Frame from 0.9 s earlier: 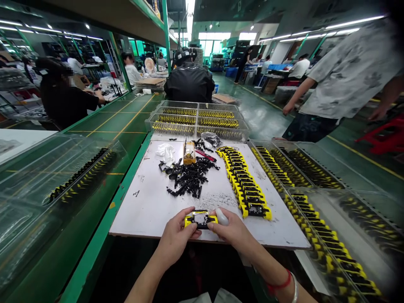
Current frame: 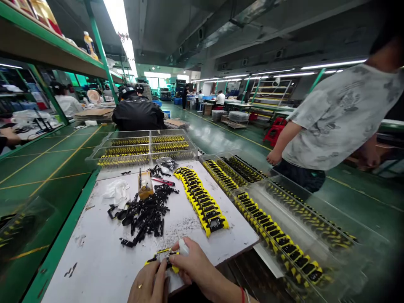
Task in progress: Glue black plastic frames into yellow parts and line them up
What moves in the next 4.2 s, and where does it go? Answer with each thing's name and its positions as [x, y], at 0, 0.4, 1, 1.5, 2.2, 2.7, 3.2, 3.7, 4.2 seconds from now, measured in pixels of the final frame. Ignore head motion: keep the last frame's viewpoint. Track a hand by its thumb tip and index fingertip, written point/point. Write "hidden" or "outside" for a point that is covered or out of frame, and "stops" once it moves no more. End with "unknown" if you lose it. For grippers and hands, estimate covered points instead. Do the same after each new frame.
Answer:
yellow and black plastic part: [163, 258] [164, 263] [164, 270] [161, 272] [153, 260] stops
white glue bottle: [183, 247] [181, 244] [168, 240] [159, 241] [176, 240] [167, 250] stops
right hand: [171, 259]/[174, 251] [167, 252]/[170, 254] [163, 246]/[168, 253] [157, 246]/[161, 250] [167, 245]/[172, 233] [159, 251]/[159, 247] stops

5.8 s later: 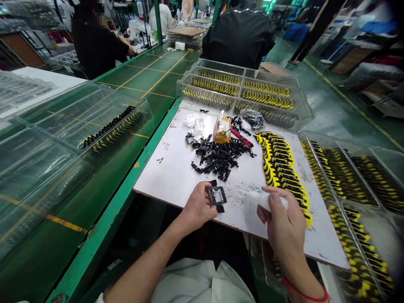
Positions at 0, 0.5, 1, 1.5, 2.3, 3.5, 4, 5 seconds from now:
yellow and black plastic part: [217, 196] [210, 185] [210, 185] [210, 185] [210, 186] [210, 185] [211, 187] [213, 182]
white glue bottle: hidden [250, 137] [260, 136] [245, 170] [252, 185] [267, 170] [260, 124] [236, 176]
thin metal pick tool: hidden hidden hidden [227, 171] [225, 186] [238, 170] hidden hidden
left hand: [215, 210]/[213, 189] [209, 197]/[205, 179] [208, 196]/[204, 178] [208, 196]/[204, 178] [209, 196]/[204, 178] [209, 197]/[204, 178] [208, 198]/[205, 179] [205, 193]/[211, 172]

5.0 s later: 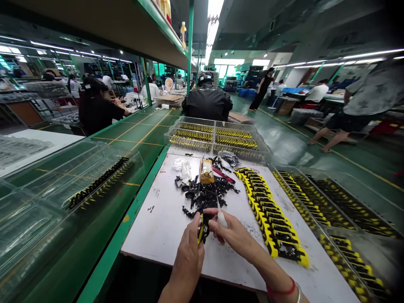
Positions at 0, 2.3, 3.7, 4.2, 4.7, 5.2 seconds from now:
yellow and black plastic part: [203, 228] [248, 265] hidden [294, 264] stops
yellow and black plastic part: hidden hidden hidden hidden [172, 191] [150, 224]
white glue bottle: [222, 218] [279, 284] hidden hidden [251, 262] [227, 242]
left hand: [197, 242]/[199, 216] [244, 268]/[236, 251] [193, 213]/[195, 205] [179, 186]/[182, 185] [171, 182]/[170, 189] [156, 223]/[147, 210]
right hand: [209, 219]/[205, 213] [267, 277]/[263, 265] unknown

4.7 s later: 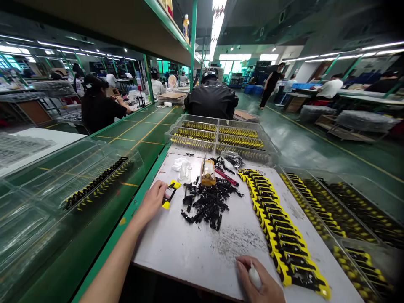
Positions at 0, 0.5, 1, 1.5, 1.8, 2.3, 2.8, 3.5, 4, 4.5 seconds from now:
yellow and black plastic part: [170, 194] [145, 230] [151, 250] [185, 250] [191, 259] [202, 271] [199, 270] [209, 272] [208, 270] [206, 266]
white glue bottle: [254, 276] [228, 252] [204, 231] [209, 290] [225, 287] outside [257, 301] outside [234, 296] [227, 276]
small black plastic insert: hidden hidden [196, 228] [202, 244] [206, 256] [213, 279] [227, 281] [211, 280] [209, 278] [207, 272]
left hand: [168, 185]/[167, 192] [151, 230]/[143, 214] [159, 247]/[157, 237] [193, 259]/[195, 259] [197, 269]/[200, 269] [204, 290]/[207, 291] [201, 264]/[200, 246] [209, 263]/[211, 260] [208, 260]/[214, 258] [204, 253]/[206, 250]
right hand: [238, 263]/[238, 263] [193, 224]/[192, 219] [194, 230]/[196, 230] [202, 283]/[191, 254] [217, 277]/[205, 265] [227, 289]/[217, 288] [240, 286]/[237, 291] [224, 285]/[220, 286] [226, 284]/[224, 288] [228, 278]/[220, 276]

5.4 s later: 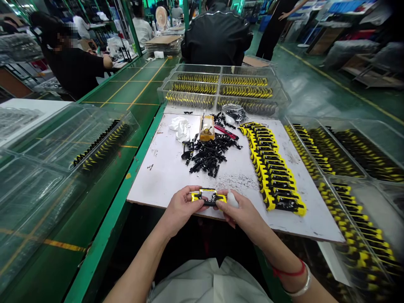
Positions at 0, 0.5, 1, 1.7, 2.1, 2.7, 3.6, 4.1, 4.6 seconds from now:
yellow and black plastic part: [209, 197] [210, 199] [210, 198] [211, 200] [210, 202] [211, 202] [222, 197] [218, 200] [219, 205]
white glue bottle: [232, 199] [233, 200] [233, 200] [235, 202] [234, 202] [235, 202] [242, 195] [237, 191] [229, 188]
left hand: [208, 199]/[203, 189] [201, 194]/[204, 190] [208, 200]/[203, 187] [209, 203]/[204, 190] [206, 202]/[204, 191] [207, 202]/[204, 190] [212, 203]/[221, 193] unknown
right hand: [216, 199]/[216, 195] [217, 201]/[218, 197] [216, 203]/[218, 197] [216, 204]/[220, 199] [216, 203]/[220, 199] [220, 202]/[219, 201] [231, 193]/[223, 192] [223, 193]/[222, 195] [221, 188]/[224, 193]

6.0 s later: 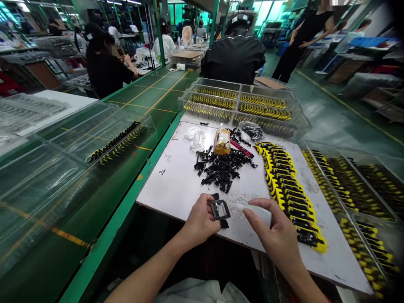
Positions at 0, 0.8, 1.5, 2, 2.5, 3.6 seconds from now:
white glue bottle: [258, 214] [248, 213] [249, 213] [247, 213] [254, 215] [257, 234]
right hand: [246, 209]/[251, 205] [237, 207]/[237, 204] [240, 207]/[240, 206] [237, 206]/[237, 205] [246, 208]/[246, 206] [246, 226]/[245, 223]

